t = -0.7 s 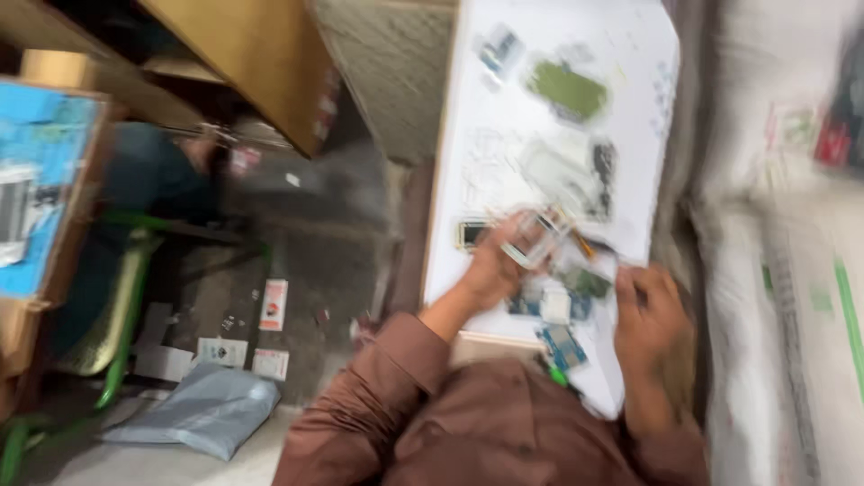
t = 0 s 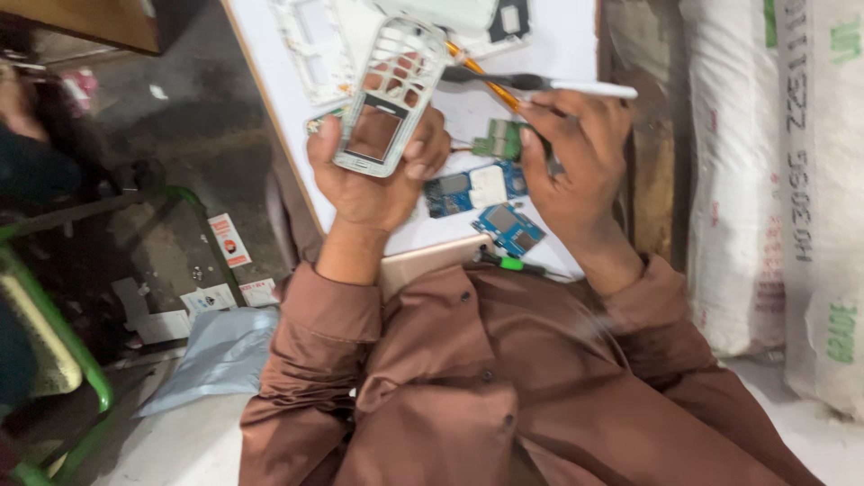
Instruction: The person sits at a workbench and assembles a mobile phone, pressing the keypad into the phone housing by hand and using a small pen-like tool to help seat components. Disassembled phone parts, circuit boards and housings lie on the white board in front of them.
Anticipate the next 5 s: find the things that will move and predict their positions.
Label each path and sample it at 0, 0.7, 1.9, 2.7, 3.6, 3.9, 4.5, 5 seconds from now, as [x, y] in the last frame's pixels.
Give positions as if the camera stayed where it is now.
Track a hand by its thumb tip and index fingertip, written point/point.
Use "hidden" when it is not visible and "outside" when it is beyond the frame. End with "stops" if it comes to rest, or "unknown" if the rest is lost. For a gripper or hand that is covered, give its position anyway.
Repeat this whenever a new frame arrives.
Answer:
white phone front housing: [390, 97] [403, 89] [405, 88] [480, 85] [487, 94] [492, 36] stops
small orange-handled brush: [491, 84] hidden [540, 68] [587, 134] [581, 126] [586, 57] [559, 65] [581, 56]
white-handled black brush: [543, 84] [571, 47] stops
left hand: [320, 116]/[414, 98] [344, 110]/[417, 58] [341, 106]/[417, 61] [455, 145]/[483, 73] [457, 123]/[482, 74] [453, 54]/[487, 33] [465, 40]/[491, 44] [473, 43]/[498, 46]
right hand: [527, 132]/[524, 109] [474, 98]/[462, 70] [588, 75]/[579, 58] [605, 165]/[610, 132] [599, 156]/[602, 123] [566, 49]/[565, 29] [511, 43]/[486, 18] [566, 26]/outside

